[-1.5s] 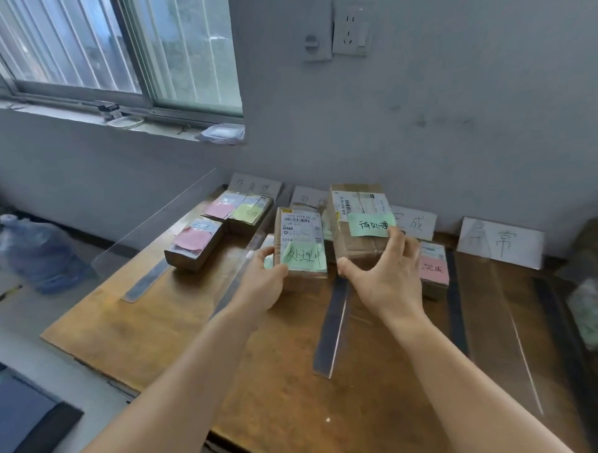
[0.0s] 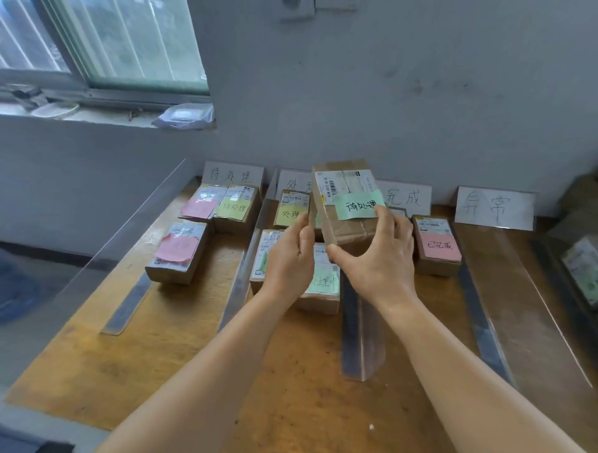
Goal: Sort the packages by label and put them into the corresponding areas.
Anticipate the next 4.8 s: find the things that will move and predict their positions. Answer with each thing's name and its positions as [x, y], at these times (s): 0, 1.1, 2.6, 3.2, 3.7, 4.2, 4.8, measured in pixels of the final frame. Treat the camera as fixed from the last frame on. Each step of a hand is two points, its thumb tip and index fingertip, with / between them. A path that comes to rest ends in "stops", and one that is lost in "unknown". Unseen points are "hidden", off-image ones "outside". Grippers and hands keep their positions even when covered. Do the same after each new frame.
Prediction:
larger taped box with green 待处理 note: [349, 204] [213, 245] [217, 249] stops
left hand: [311, 225]/[309, 207] [188, 273]/[187, 268] [229, 274]/[238, 228] outside/[537, 377] outside outside outside
right hand: [327, 246]/[375, 203] [204, 277]/[211, 254] [240, 287]/[258, 236] outside/[586, 394] outside outside outside

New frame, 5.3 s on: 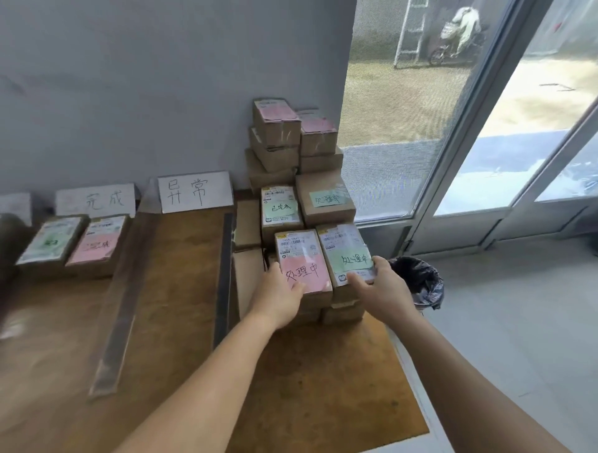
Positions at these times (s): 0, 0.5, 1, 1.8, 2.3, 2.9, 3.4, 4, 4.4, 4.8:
small box with pink 处理中 note: [304, 265] [283, 244] [144, 244] outside outside outside outside outside outside outside
small box with green 处理中 note: [347, 258] [340, 233] [232, 219] outside outside outside outside outside outside outside
left hand: [301, 278]/[291, 265] [283, 274]/[257, 244] [131, 292]/[94, 253] outside outside outside outside outside outside outside
right hand: [348, 272]/[363, 264] [351, 265]/[363, 242] [247, 262]/[258, 228] outside outside outside outside outside outside outside

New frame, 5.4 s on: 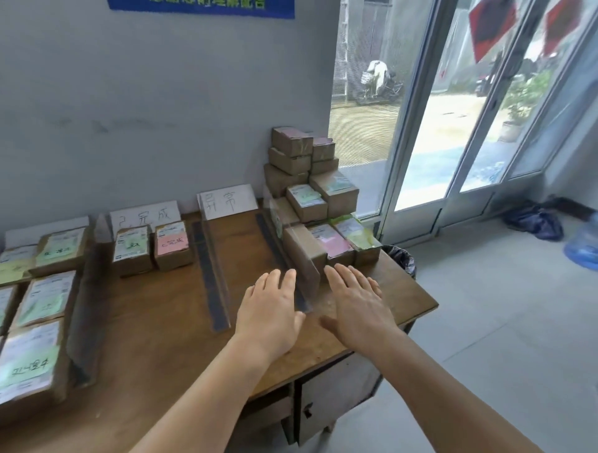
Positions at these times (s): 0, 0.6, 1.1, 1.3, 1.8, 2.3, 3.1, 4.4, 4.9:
small box with pink 异常 note: [331, 243] [331, 243] [331, 243] [331, 243] [331, 243] [334, 242] [348, 254] [288, 199] [225, 207]
small box with yellow 异常 note: [356, 236] [356, 236] [356, 236] [356, 236] [356, 236] [360, 236] [376, 248] [330, 189] [264, 195]
left hand: [308, 301]/[294, 256] [359, 253]/[348, 222] [352, 259]/[340, 234] [352, 264]/[340, 238] [368, 260]/[347, 244] [354, 257]/[328, 256] [356, 260]/[336, 263] [299, 208]/[273, 207] [221, 210]/[206, 204]
right hand: [317, 311]/[326, 256] [366, 254]/[376, 220] [365, 253]/[367, 226] [365, 259]/[362, 233] [375, 254]/[372, 233] [366, 245]/[372, 229] [392, 247]/[391, 248] [350, 195]/[347, 182] [265, 207]/[265, 191]

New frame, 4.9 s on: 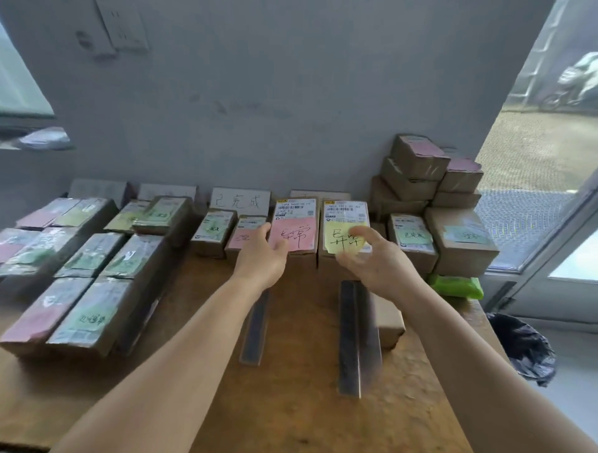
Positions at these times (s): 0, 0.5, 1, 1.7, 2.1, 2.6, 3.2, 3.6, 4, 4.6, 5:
small box with pink 异常 note: [294, 229] [305, 236] [304, 242] [299, 242] [302, 232] [303, 227] [302, 233] stops
small box with yellow 异常 note: [345, 231] [343, 238] [339, 244] [336, 244] [335, 233] [335, 229] stops
left hand: [284, 236]/[274, 221] [307, 246]/[300, 224] [304, 261]/[301, 234] [306, 263]/[311, 244] [305, 247]/[312, 236] [306, 249]/[314, 224] [339, 258]/[337, 224] [383, 246]/[378, 209] [436, 200]/[420, 169] [434, 150]/[404, 144] [419, 150]/[406, 161]
right hand: [338, 250]/[348, 225] [345, 253]/[346, 227] [349, 255]/[345, 236] [336, 256]/[333, 249] [335, 243]/[332, 239] [331, 241]/[331, 225] [348, 262]/[362, 220] [390, 262]/[412, 227] [449, 222]/[473, 185] [468, 168]/[492, 151] [464, 166]/[471, 171]

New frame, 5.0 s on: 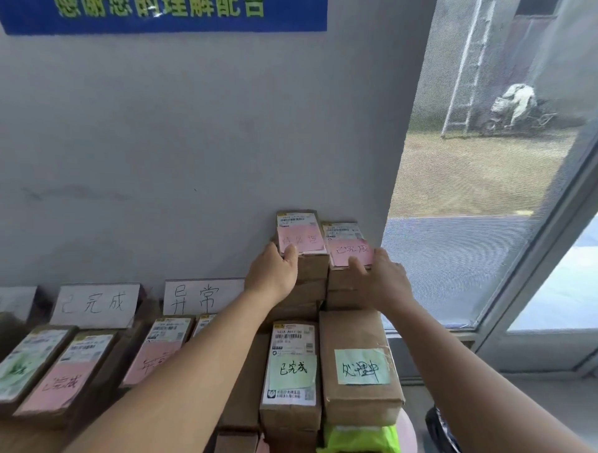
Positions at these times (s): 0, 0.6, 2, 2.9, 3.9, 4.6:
small box with pink 待处理 note: [302, 241] [298, 231] outside outside outside outside
small box with pink 已完成 note: [349, 250] [349, 239] [125, 361] outside outside outside
left hand: [290, 242]/[283, 252] [284, 241]/[284, 241] outside outside outside outside
right hand: [354, 257]/[369, 259] [355, 250]/[366, 242] [103, 438]/[142, 375] outside outside outside

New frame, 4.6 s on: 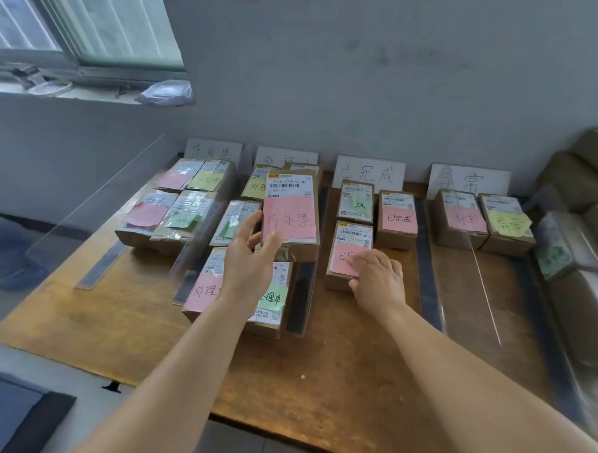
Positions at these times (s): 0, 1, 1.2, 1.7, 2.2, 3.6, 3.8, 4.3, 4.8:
small box with pink 待处理 note: [291, 213] [167, 187] [106, 213] [79, 279] [95, 269] [94, 274] [94, 274] hidden hidden
left hand: [281, 230]/[268, 208] [158, 208]/[150, 189] [92, 231]/[92, 212] [63, 286]/[72, 275] [80, 299]/[98, 275] [241, 305]/[255, 249] [324, 338]/[339, 276] [556, 417]/[574, 340] outside
right hand: [352, 275]/[351, 251] [180, 221]/[190, 176] [112, 241]/[127, 200] [75, 307]/[96, 280] [89, 296]/[102, 274] [252, 318]/[281, 260] [336, 349]/[371, 288] [567, 432]/outside outside

